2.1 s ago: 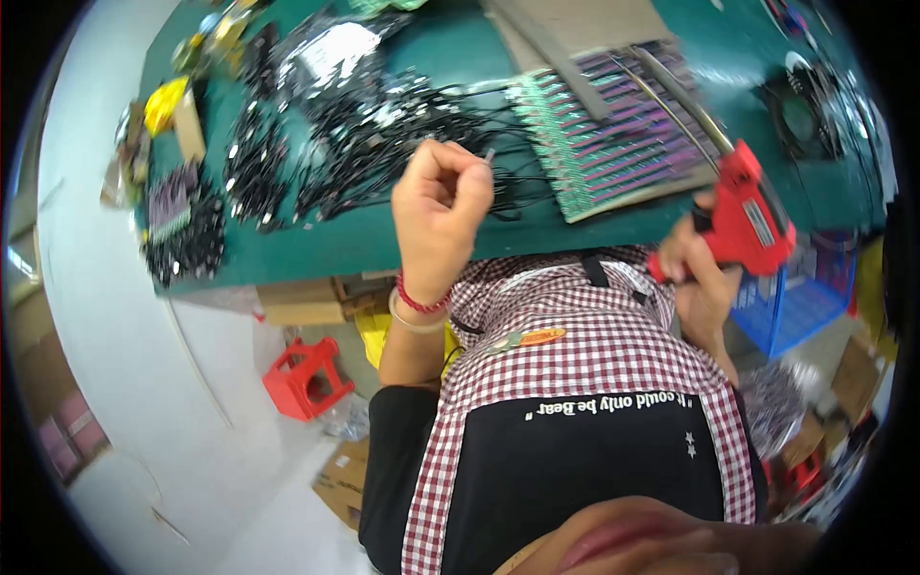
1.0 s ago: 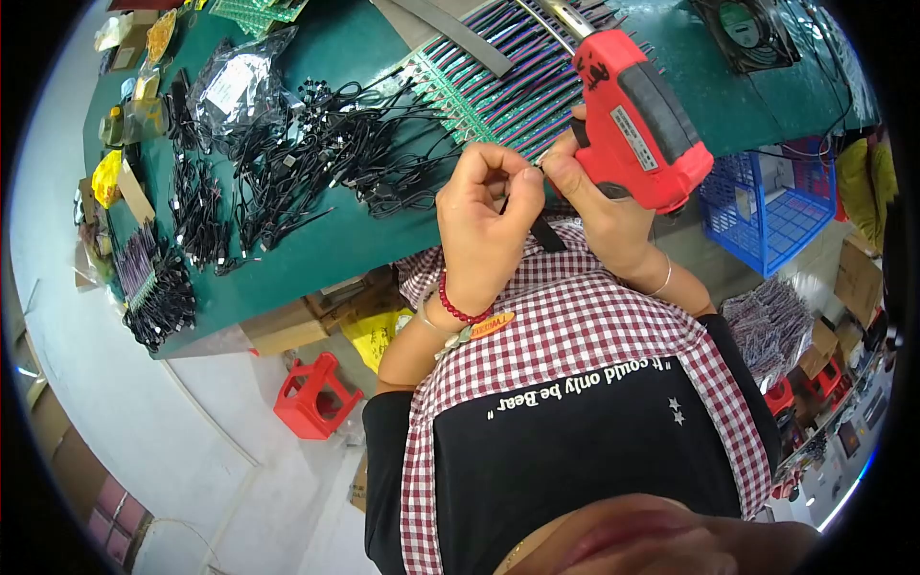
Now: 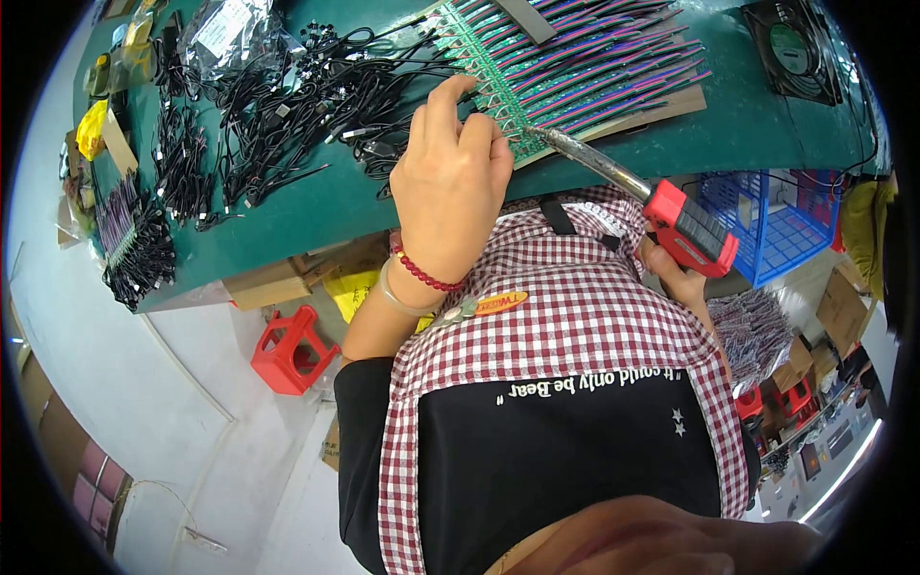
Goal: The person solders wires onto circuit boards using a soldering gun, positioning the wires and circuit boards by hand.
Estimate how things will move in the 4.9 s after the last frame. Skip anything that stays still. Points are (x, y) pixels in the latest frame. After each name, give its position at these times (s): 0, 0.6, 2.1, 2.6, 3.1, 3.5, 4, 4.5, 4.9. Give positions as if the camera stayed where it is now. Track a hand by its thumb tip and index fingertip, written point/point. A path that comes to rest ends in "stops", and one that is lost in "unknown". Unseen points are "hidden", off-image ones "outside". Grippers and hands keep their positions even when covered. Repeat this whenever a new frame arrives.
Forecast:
red soldering gun: (678, 220) (686, 219) (699, 212) (680, 220) (686, 227) (691, 222) (723, 202) (728, 183) (684, 98)
black USB cable: (390, 158) (389, 153) (382, 152) (387, 162) (386, 160) (386, 159) (436, 174) (436, 174) hidden
black USB cable: hidden hidden hidden hidden hidden hidden hidden (350, 141) (431, 197)
left hand: (490, 141)/(486, 138) (492, 130)/(486, 131) (495, 130)/(487, 129) (499, 141)/(490, 137) (498, 140)/(491, 134) (500, 138)/(493, 132) (330, 166)/(324, 151) (349, 152)/(340, 152) (556, 160)/(551, 163)
right hand: (645, 257)/(648, 232) (646, 252)/(649, 235) (667, 250)/(666, 214) (646, 259)/(651, 228) (647, 261)/(654, 236) (652, 256)/(656, 224) (690, 234)/(680, 194) (688, 219)/(680, 170) (603, 157)/(605, 121)

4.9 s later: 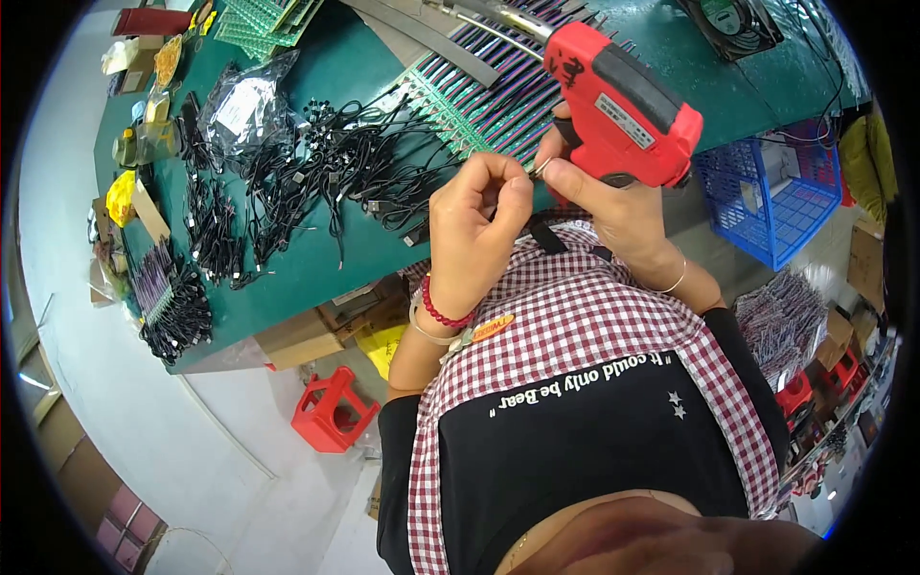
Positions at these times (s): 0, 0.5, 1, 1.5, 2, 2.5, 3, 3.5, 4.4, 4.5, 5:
red soldering gun: (609, 95) (582, 99) (579, 113) (578, 108) (595, 107) (591, 120) (674, 167) (671, 222) stops
black USB cable: (421, 230) (425, 227) (421, 228) (419, 228) (415, 234) (415, 229) (382, 208) (384, 214) stops
left hand: (522, 181)/(518, 186) (527, 180)/(518, 184) (522, 184)/(515, 183) (531, 203)/(530, 194) (517, 192)/(511, 198) (526, 207)/(522, 204) (478, 193)/(475, 189) (481, 187)/(476, 180) unknown
right hand: (553, 167)/(549, 137) (548, 168)/(551, 152) (547, 176)/(549, 165) (553, 184)/(549, 163) (543, 181)/(551, 124) (540, 195)/(536, 162) (651, 214)/(637, 180) (646, 262)/(646, 232) (647, 266)/(644, 241) stops

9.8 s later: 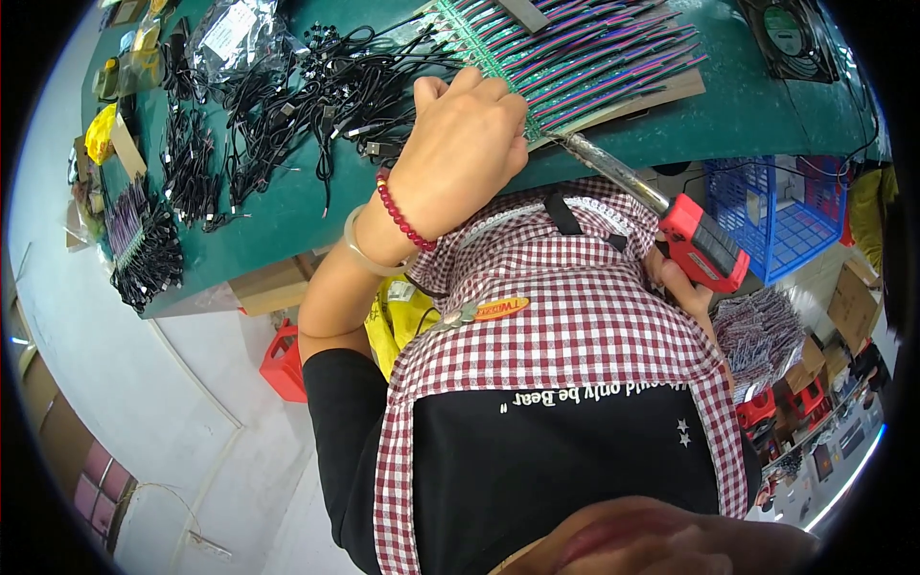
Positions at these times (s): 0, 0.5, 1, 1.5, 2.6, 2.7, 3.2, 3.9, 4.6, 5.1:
red soldering gun: (694, 233) (698, 229) (827, 226) (830, 67) stops
flat metal file: (522, 10) (522, 10) (522, 10) (522, 10) outside outside outside stops
green circuit board panel with purple strips: (558, 59) (558, 59) (558, 59) (558, 59) (558, 59) (558, 59) (549, 32) (522, 23) (123, 242) (113, 259)
left hand: (513, 136)/(506, 132) (512, 137)/(507, 134) (495, 135)/(494, 127) (445, 154)/(450, 147) (443, 26)/(422, 18) (443, 24)/(421, 16) (430, 11)/(401, 2) outside (104, 241)/(98, 255) (125, 276)/(111, 269)
right hand: (656, 267)/(658, 238) (663, 263)/(666, 223) (821, 247)/(806, 205) (841, 77)/(829, 69) outside outside (455, 29)/outside outside outside (580, 91)/(552, 20)

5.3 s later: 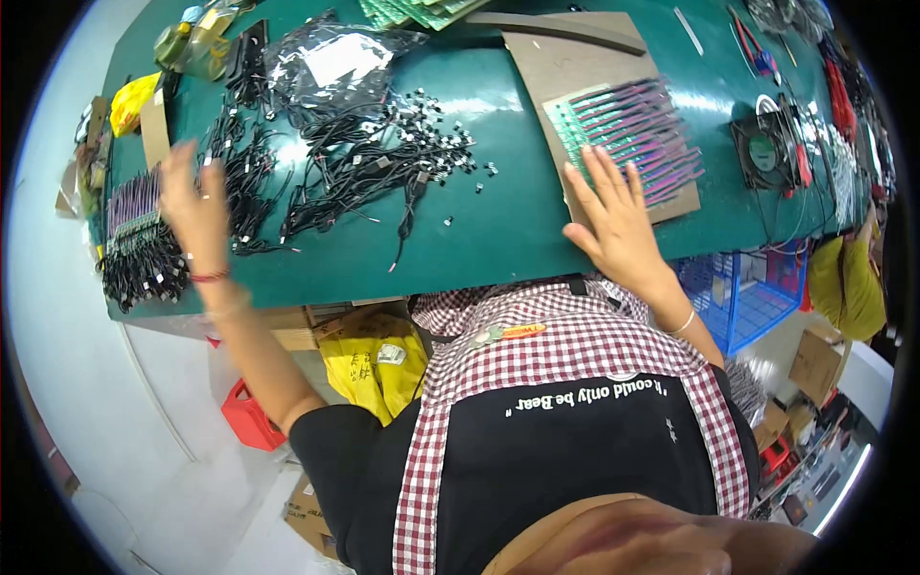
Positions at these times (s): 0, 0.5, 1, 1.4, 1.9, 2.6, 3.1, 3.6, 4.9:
red soldering gun: (802, 158) (802, 158) (802, 158) (802, 158) (802, 158) (802, 158) (802, 158) (802, 158) (839, 267)
flat metal file: (559, 32) (556, 51) (553, 75) (580, 93) (580, 93) (541, 72) stops
green circuit board panel with purple strips: (624, 145) (597, 163) (587, 171) (603, 167) (588, 155) (591, 167) (584, 164) (597, 160) (597, 160)
left hand: (206, 172)/(189, 150) (546, 162)/(532, 128) (541, 164)/(534, 136) (506, 167)/(493, 147) (541, 142)/(510, 90) (528, 147)/(511, 102) (523, 149)/(502, 103) outside (371, 104)/(379, 102)
right hand: (569, 228)/(573, 166) (609, 58)/(610, 36) (560, 89)/(578, 82) (732, 147)/(735, 130) (621, 160)/(633, 135) (544, 127)/(564, 120) (654, 143)/(664, 124) (779, 189)/(780, 198) (824, 294)/(824, 252)

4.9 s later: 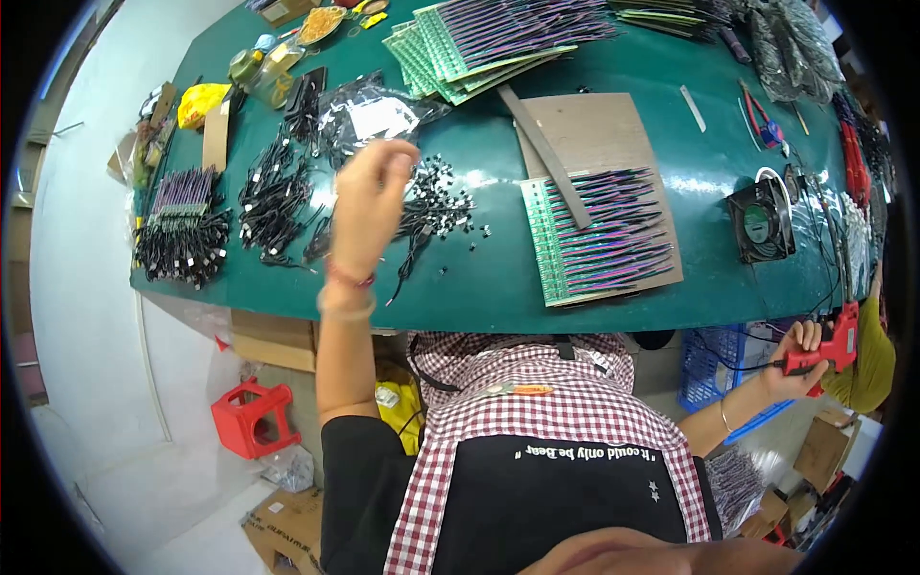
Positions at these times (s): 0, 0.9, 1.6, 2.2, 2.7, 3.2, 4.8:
red soldering gun: (841, 333) (827, 297) (826, 288) (808, 272) (643, 235) (639, 245) (635, 239)
black USB cable: hidden hidden (395, 240) (402, 250) (585, 288) (588, 304) (527, 194)
bunch of black USB cables: (405, 223) (349, 222) (346, 227) (361, 219) stops
left hand: (396, 159)/(403, 158) (398, 215)/(394, 194) (415, 234)/(409, 229) (476, 248)/(469, 243) (585, 291)/(578, 291) (583, 308)/(581, 299) (527, 202)/(523, 208)
right hand: (826, 366)/(829, 322) (809, 326)/(810, 289) (806, 316)/(807, 281) (797, 307)/(788, 261) (598, 295)/(612, 264) (596, 306)/(601, 295) (620, 296)/(614, 278)

